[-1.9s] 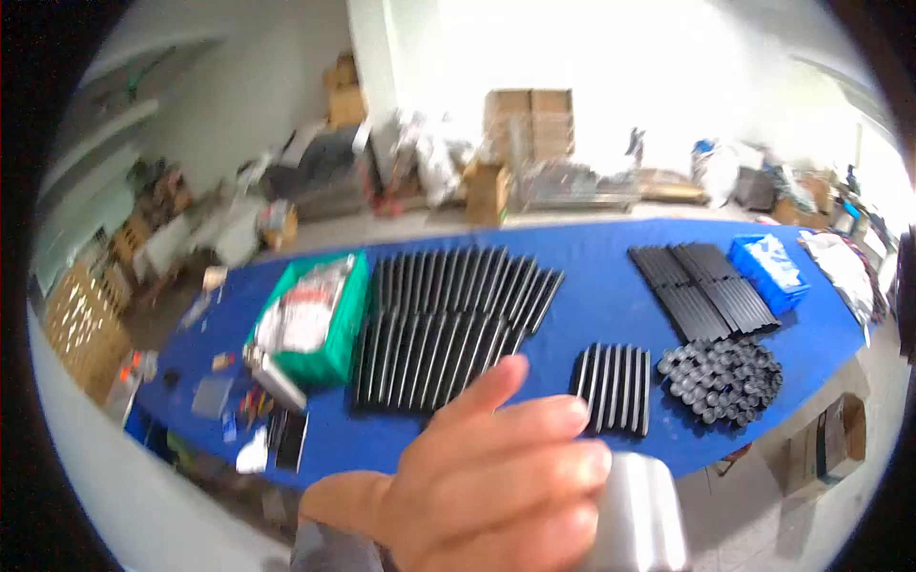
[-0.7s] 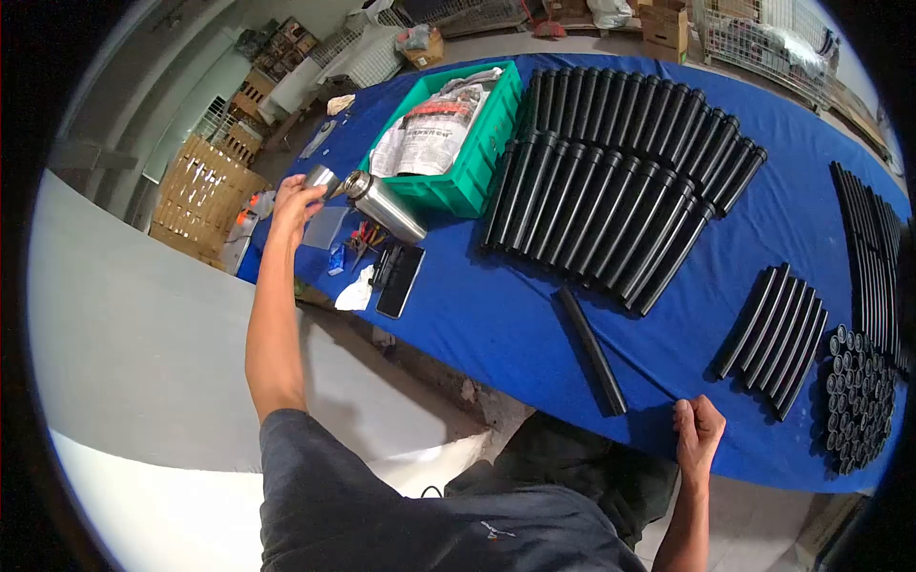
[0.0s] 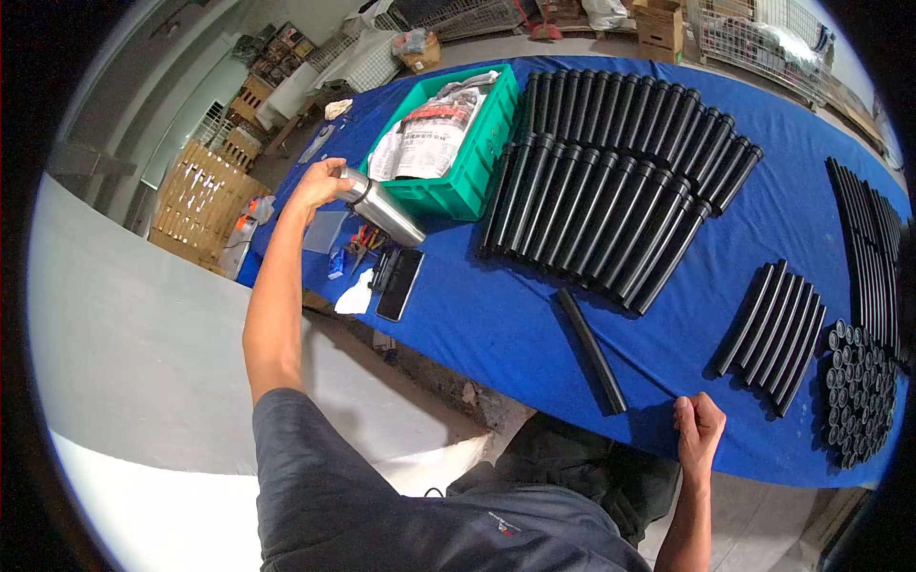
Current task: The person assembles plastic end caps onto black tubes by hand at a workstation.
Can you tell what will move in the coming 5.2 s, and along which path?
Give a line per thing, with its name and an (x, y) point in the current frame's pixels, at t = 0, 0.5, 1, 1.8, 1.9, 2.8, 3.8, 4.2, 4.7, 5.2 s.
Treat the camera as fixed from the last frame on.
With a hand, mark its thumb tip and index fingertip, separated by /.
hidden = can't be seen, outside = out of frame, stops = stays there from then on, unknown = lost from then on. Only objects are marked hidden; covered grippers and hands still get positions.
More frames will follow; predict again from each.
black tube: (593, 350) (593, 350) (593, 350) (593, 350) (593, 350) (593, 350) (593, 350) (593, 350) (581, 364) (617, 399)
black plastic end cap: hidden hidden hidden hidden hidden (838, 332) (680, 333) stops
left hand: (353, 183)/(344, 161) (361, 175)/(351, 157) (359, 175)/(344, 156) (359, 163)/(340, 160) (358, 160)/(336, 153) (524, 310)/(519, 340) (531, 314)/(524, 342) (572, 364)/(603, 352) (576, 375)/(601, 363) (593, 398)/(613, 380)
right hand: (682, 399)/(688, 419) (683, 399)/(688, 419) (682, 399)/(687, 419) (682, 399)/(688, 419) (680, 399)/(687, 419) (827, 357)/(838, 323) (677, 350)/(687, 342) (676, 388)/(695, 356) (639, 409)/(647, 383) (629, 423)/(643, 389)

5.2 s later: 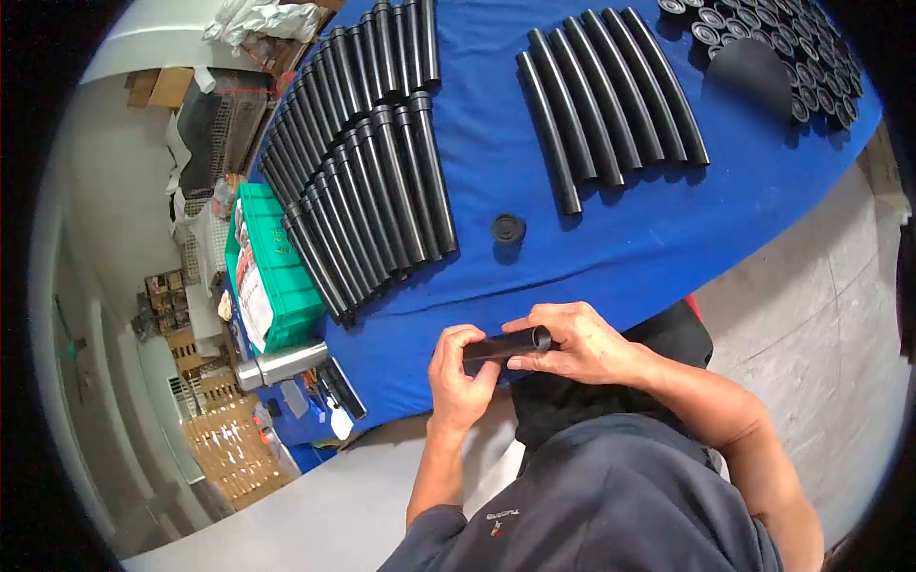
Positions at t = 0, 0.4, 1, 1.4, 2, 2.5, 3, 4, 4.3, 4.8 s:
black tube: (501, 346) (508, 341) (508, 342) (464, 346) (485, 353) (502, 350) (503, 339) (497, 346) (492, 348) (416, 348)
left hand: (490, 359)/(482, 334) (499, 362)/(496, 333) (504, 370)/(497, 337) (483, 371)/(469, 339) (483, 374)/(472, 367) (505, 364)/(494, 338) (508, 360)/(493, 328) (503, 371)/(496, 342) (503, 409)/(500, 370) (440, 346)/(441, 320)
right hand: (519, 365)/(506, 320) (526, 357)/(508, 319) (530, 353)/(520, 323) (521, 377)/(504, 316) (522, 364)/(511, 331) (529, 359)/(507, 321) (529, 344)/(516, 316) (521, 347)/(524, 320) (509, 355)/(526, 327) (494, 290)/(479, 247)

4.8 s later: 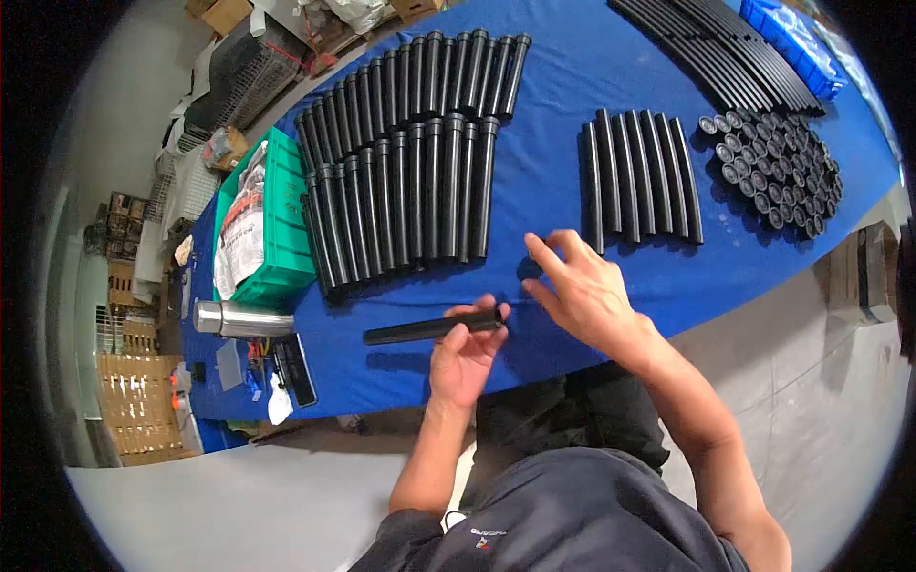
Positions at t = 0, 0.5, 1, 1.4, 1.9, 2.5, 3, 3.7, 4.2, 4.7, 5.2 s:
black tube: (434, 327) (431, 325) (434, 325) (434, 320) (448, 324) (460, 322) (466, 325) stops
black plastic end cap: (530, 267) (526, 301) (529, 314) (526, 314) (544, 321) (535, 329) stops
left hand: (461, 330)/(466, 307) (466, 323)/(464, 302) (477, 325)/(474, 303) (478, 322)/(477, 302) (483, 332)/(488, 299) (445, 327)/(449, 303) (452, 333)/(445, 313) stops
right hand: (533, 288)/(535, 247) (515, 318)/(517, 290) (519, 329)/(515, 299) (516, 328)/(511, 298) (517, 338)/(517, 308) (524, 339)/(522, 313) (523, 341)/(524, 311) (518, 342)/(520, 315) (515, 347)/(516, 316) (519, 342)/(520, 316) (514, 338)/(516, 320)

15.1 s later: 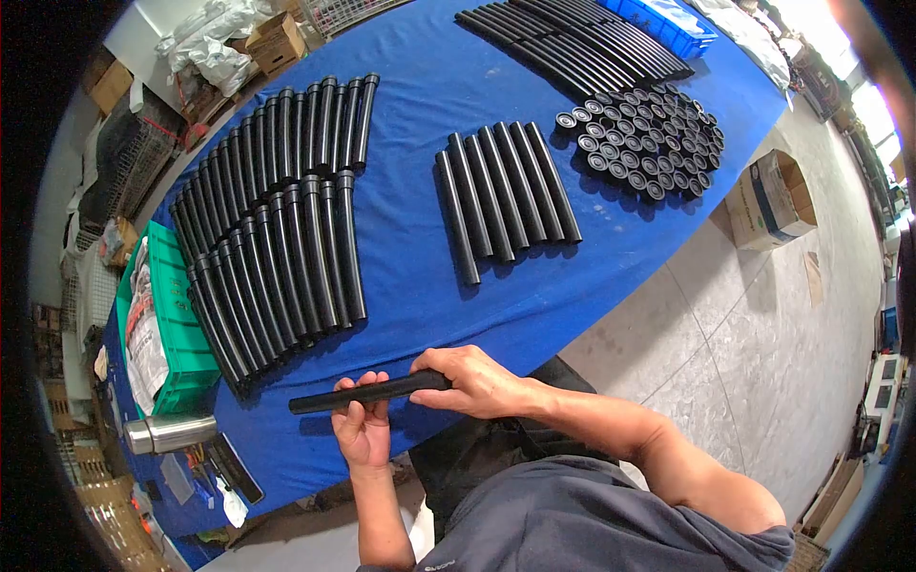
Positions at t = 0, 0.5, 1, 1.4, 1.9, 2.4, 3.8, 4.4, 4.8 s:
black tube: (368, 392) (367, 392) (368, 390) (369, 394) (373, 391) (373, 389) (370, 391) (381, 367) (263, 143)
black plastic end cap: (439, 380) (438, 378) (440, 375) (442, 379) (445, 378) (445, 373) (447, 367) (381, 296) (270, 86)
left hand: (354, 406)/(348, 379) (355, 405)/(345, 380) (364, 405)/(351, 380) (360, 405)/(350, 380) (359, 402)/(353, 379) (357, 401)/(353, 377) (354, 406)/(349, 380) (395, 424)/(365, 385) (272, 186)/(259, 145)
right hand: (418, 400)/(419, 372) (416, 399)/(417, 372) (423, 398)/(418, 366) (422, 401)/(417, 369) (417, 391)/(421, 365) (422, 391)/(424, 362) (422, 382)/(427, 364) (383, 327)/(375, 294) (391, 375)/(386, 358)

